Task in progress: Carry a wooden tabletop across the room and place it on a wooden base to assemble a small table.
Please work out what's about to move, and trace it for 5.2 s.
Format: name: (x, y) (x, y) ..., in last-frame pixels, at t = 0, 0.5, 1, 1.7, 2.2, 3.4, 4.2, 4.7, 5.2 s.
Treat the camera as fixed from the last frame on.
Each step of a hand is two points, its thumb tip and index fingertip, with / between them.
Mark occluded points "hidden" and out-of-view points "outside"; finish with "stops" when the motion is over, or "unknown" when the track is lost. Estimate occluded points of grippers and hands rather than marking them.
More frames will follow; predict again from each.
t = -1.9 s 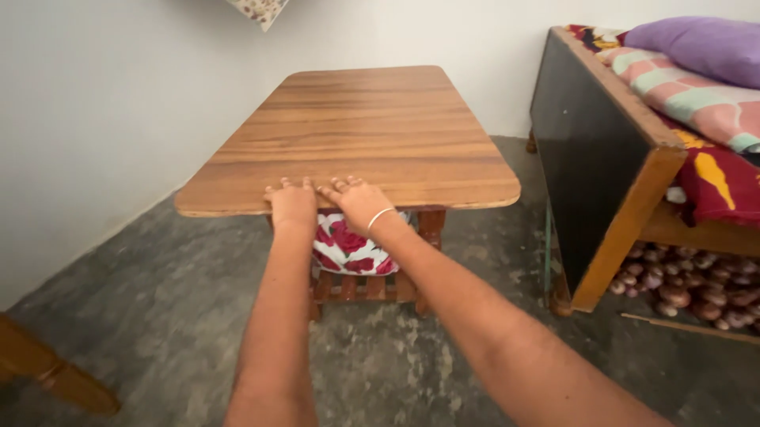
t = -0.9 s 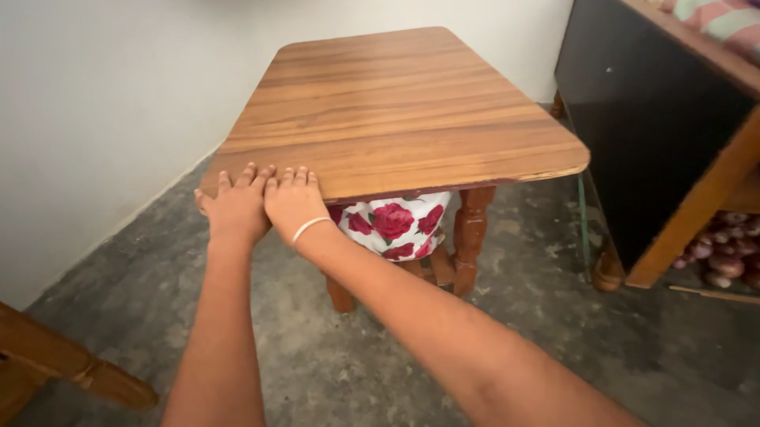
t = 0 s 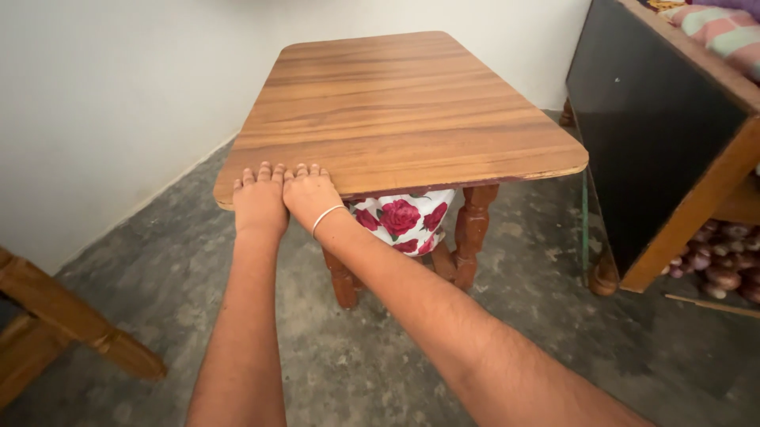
small wooden table with turned legs: (382, 111) (358, 110) (356, 110) (358, 111) (371, 103) (367, 109) (385, 107) (390, 105) (425, 105)
left hand: (279, 190)/(278, 163) (282, 197)/(276, 169) (296, 200)/(280, 172) (431, 171)/(425, 145) (438, 155)/(436, 135) (431, 163)/(431, 141) (432, 167)/(434, 147) (448, 172)/(444, 146) (536, 168)/(533, 141)
right hand: (294, 188)/(294, 172) (296, 192)/(291, 174) (309, 198)/(301, 177) (444, 165)/(438, 146) (447, 151)/(445, 135) (443, 157)/(442, 144) (447, 164)/(446, 153) (469, 169)/(461, 146) (555, 180)/(550, 146)

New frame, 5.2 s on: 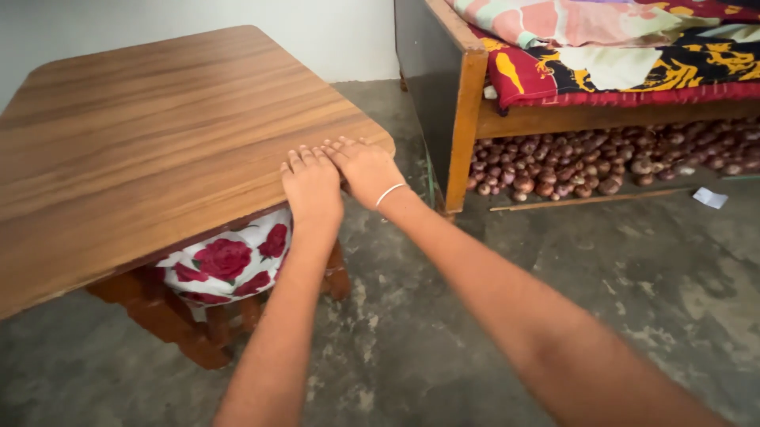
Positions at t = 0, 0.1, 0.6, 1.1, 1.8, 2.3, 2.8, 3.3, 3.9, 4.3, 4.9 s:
small wooden table with turned legs: (169, 135) (176, 133) (203, 145) (214, 153) (260, 146) (264, 151) (239, 175) (236, 174) (236, 175) (235, 181) (212, 190)
left hand: (324, 171)/(311, 146) (326, 169)/(314, 148) (323, 182)/(317, 163) (322, 198)/(314, 179) (326, 206)/(320, 188) (335, 225)/(327, 196) (220, 299)/(220, 255) (197, 307)/(181, 263) (186, 309)/(179, 270) (189, 310)/(181, 270) (198, 305)/(183, 275)
right hand: (342, 179)/(324, 148) (341, 175)/(325, 147) (343, 175)/(330, 157) (340, 189)/(334, 178) (353, 202)/(343, 190) (355, 209)/(346, 187) (251, 284)/(236, 248) (222, 308)/(202, 260) (220, 292)/(198, 264) (225, 291)/(198, 264) (233, 294)/(201, 269)

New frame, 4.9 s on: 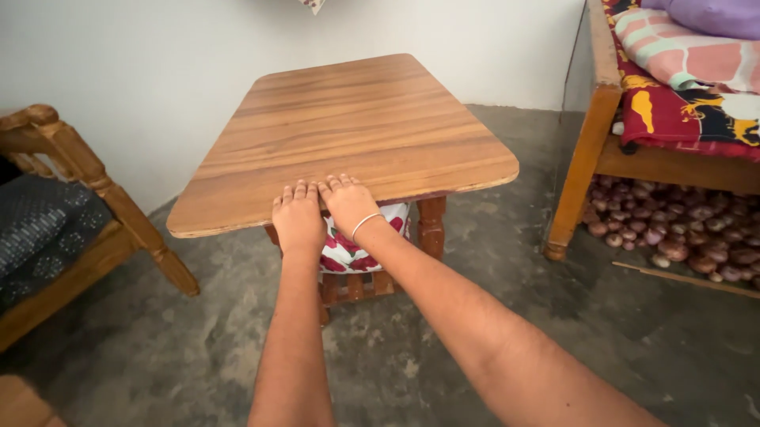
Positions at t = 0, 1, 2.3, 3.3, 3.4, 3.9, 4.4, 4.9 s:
small wooden table with turned legs: (344, 133) (316, 146) (296, 160) (261, 168) (264, 171) (300, 140) (324, 131) (355, 120)
left hand: (312, 204)/(311, 183) (249, 243)/(261, 210) (223, 262)/(215, 238) (241, 266)/(223, 241) (256, 272)/(230, 243) (400, 197)/(382, 170) (468, 156)/(453, 139) (467, 148)/(455, 129)
right hand: (334, 206)/(322, 181) (314, 234)/(309, 199) (235, 257)/(227, 234) (257, 270)/(239, 240) (260, 267)/(244, 241) (405, 198)/(391, 171) (473, 162)/(464, 136) (476, 144)/(467, 127)

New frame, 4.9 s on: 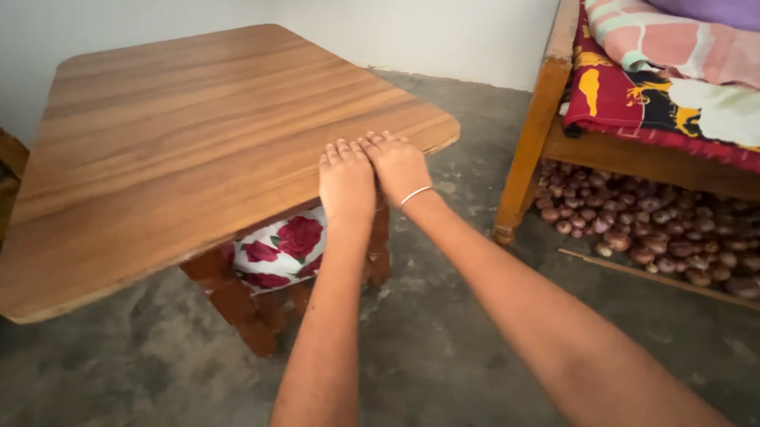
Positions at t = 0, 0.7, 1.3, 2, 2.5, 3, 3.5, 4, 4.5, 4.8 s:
small wooden table with turned legs: (214, 133) (198, 137) (186, 148) (175, 148) (171, 149) (176, 151) (195, 164) (208, 165) (182, 176) (179, 176)
left hand: (360, 164)/(348, 141) (323, 186)/(312, 159) (307, 173)/(281, 165) (322, 181)/(322, 152) (322, 188)/(323, 157) (320, 191)/(323, 164) (275, 241)/(296, 198) (120, 312)/(119, 262) (97, 310)/(92, 275) (96, 311)/(88, 277)
right hand: (370, 160)/(361, 139) (335, 173)/(329, 154) (343, 172)/(328, 161) (345, 166)/(335, 145) (348, 172)/(338, 150) (348, 180)/(340, 158) (324, 221)/(315, 181) (143, 282)/(138, 250) (120, 301)/(105, 268) (117, 304)/(102, 273)

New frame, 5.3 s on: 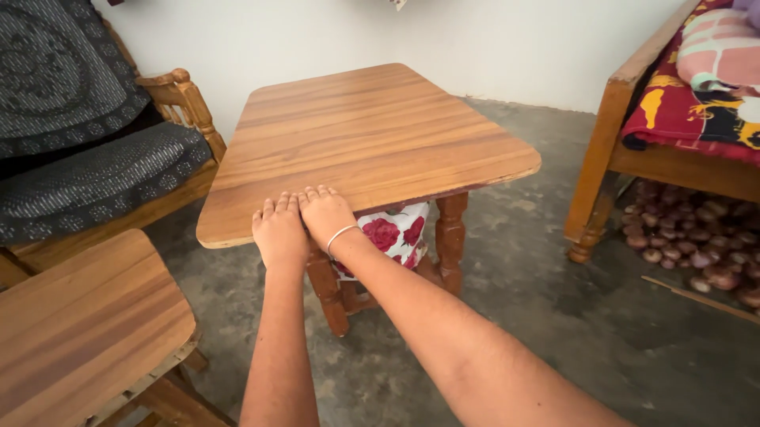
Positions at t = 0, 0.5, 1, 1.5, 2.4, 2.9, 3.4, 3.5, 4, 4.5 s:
small wooden table with turned legs: (344, 142) (324, 143) (324, 144) (349, 151) (351, 143) (376, 148) (368, 154) (368, 157) (377, 167) (374, 169)
left hand: (296, 213)/(293, 193) (296, 219)/(290, 196) (303, 221)/(293, 196) (391, 207)/(380, 186) (469, 181)/(455, 155) (476, 176)/(472, 160) (475, 182)/(472, 164) (474, 187)/(472, 169) (472, 208)/(475, 189) (470, 216)/(475, 196)
right hand: (308, 210)/(302, 191) (306, 212)/(299, 193) (310, 214)/(304, 197) (411, 210)/(397, 190) (495, 185)/(476, 156) (494, 172)/(482, 158) (490, 178)/(481, 162) (491, 182)/(482, 166) (491, 206)/(485, 187) (498, 213)/(493, 192)

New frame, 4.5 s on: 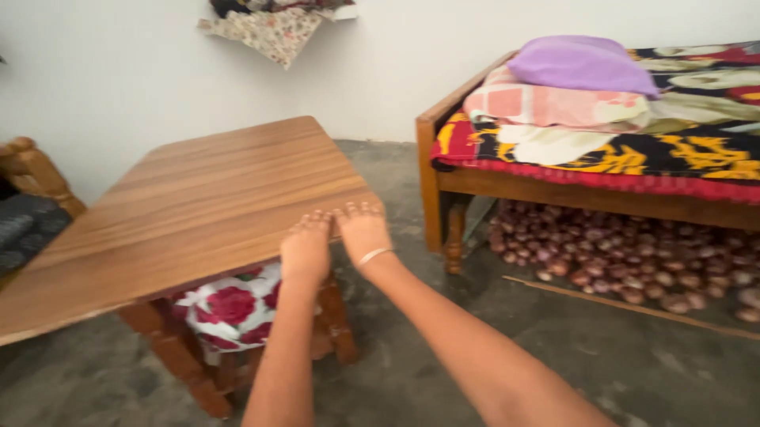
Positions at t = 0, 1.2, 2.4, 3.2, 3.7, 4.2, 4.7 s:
small wooden table with turned legs: (208, 204) (190, 185) (183, 191) (153, 211) (131, 228) (134, 218) (139, 236)
left hand: (318, 235)/(323, 216) (78, 281)/(92, 256) (64, 292)/(71, 271) (58, 324)/(52, 304) (61, 333)/(58, 326) (62, 331)/(46, 306) (114, 334)/(91, 322)
right hand: (345, 228)/(339, 210) (153, 255)/(146, 236) (143, 268)/(142, 256) (143, 287)/(132, 269) (147, 296)/(124, 277) (140, 291)/(112, 277) (263, 260)/(241, 243)

